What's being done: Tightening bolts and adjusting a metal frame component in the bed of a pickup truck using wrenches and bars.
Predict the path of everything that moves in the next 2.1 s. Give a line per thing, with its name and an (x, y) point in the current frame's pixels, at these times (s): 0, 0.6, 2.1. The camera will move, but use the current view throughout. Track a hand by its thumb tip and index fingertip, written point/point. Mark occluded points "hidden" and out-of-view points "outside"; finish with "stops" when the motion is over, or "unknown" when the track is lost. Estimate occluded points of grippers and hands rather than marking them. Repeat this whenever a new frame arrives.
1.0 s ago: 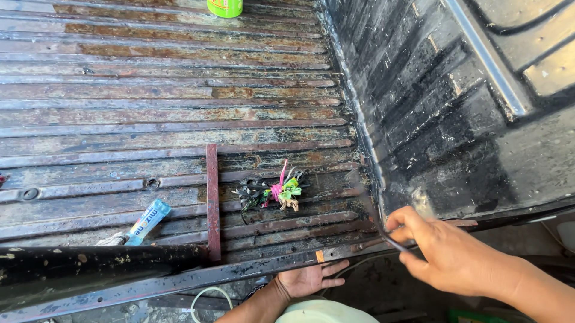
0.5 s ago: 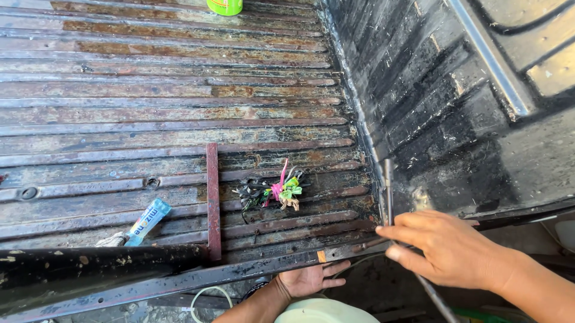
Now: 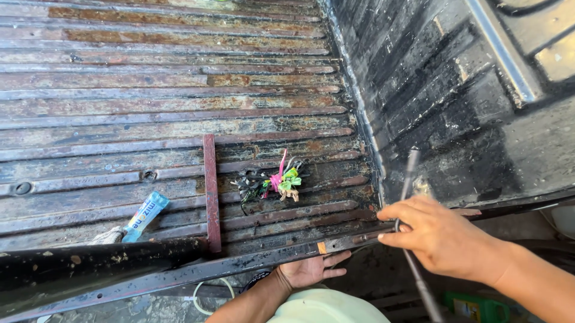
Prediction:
right hand: (408, 241)/(384, 236) (395, 245)/(393, 225) (415, 230)/(393, 216)

